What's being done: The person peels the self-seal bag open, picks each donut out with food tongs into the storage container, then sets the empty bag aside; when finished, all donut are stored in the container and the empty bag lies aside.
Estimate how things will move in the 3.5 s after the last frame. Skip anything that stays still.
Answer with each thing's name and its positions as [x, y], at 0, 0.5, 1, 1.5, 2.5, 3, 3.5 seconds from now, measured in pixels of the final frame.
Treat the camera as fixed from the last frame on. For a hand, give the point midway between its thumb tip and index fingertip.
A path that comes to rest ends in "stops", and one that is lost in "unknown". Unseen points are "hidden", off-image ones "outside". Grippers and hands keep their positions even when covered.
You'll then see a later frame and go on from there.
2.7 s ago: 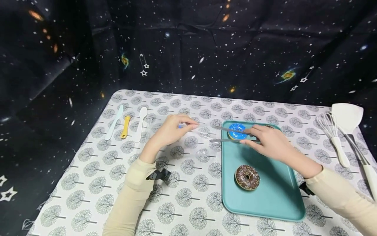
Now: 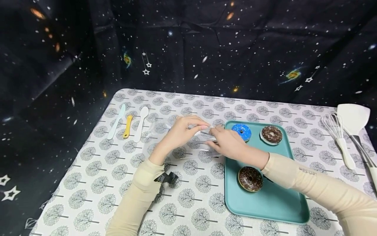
metal food tongs: [201, 136] [201, 135] [213, 138] [244, 146] [318, 184] [320, 190] hidden
clear self-seal plastic bag: [190, 143] [189, 143] [192, 140] [190, 141] [200, 146] [200, 151] hidden
blue frosted donut: hidden hidden [191, 136] [214, 140] [279, 170] [279, 176] [279, 177]
left hand: [205, 126] [204, 126] [201, 125] [201, 127] [204, 137] [202, 142] unknown
right hand: [205, 138] [204, 139] [220, 144] [250, 151] [322, 189] [326, 195] unknown

